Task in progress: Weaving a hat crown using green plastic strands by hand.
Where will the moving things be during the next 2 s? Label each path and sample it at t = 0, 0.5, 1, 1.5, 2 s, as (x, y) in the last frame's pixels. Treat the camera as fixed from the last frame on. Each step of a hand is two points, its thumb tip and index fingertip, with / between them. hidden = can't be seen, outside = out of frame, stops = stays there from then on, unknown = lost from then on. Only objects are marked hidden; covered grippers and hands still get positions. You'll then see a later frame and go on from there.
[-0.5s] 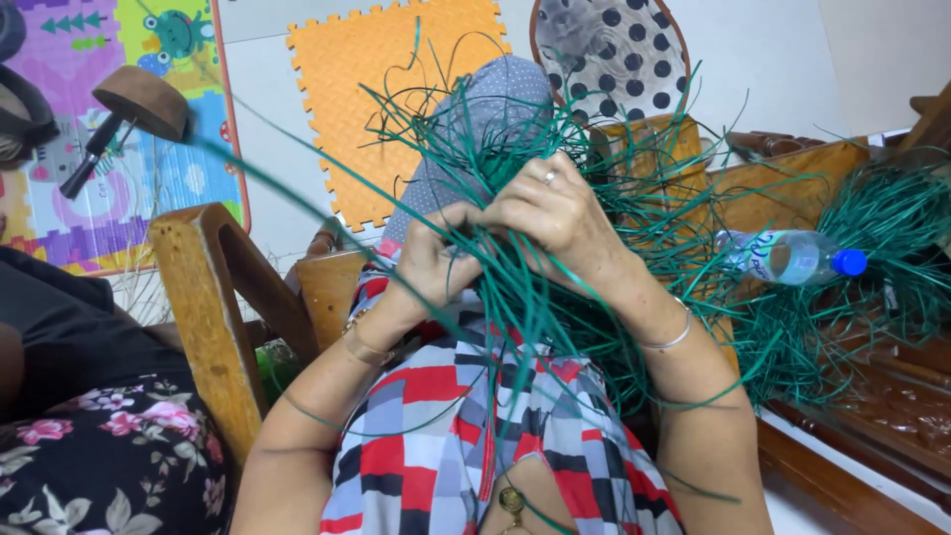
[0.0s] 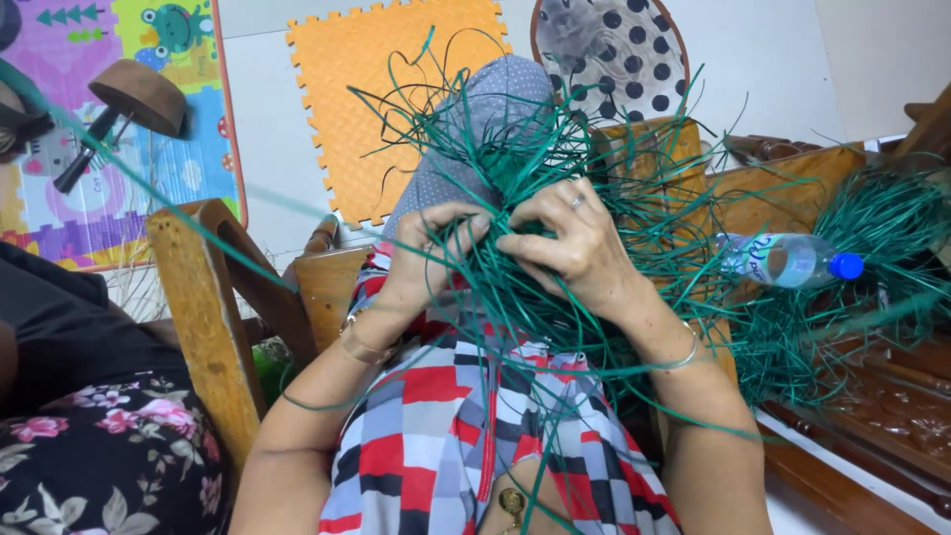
left hand: (488, 217)/(493, 217) (503, 231)/(501, 224) (505, 230)/(499, 230) (505, 227)/(499, 222) (497, 218)/(501, 219)
right hand: (507, 249)/(501, 246) (519, 224)/(505, 223) (511, 223)/(521, 219) (509, 219)/(509, 213) (515, 236)/(515, 236)

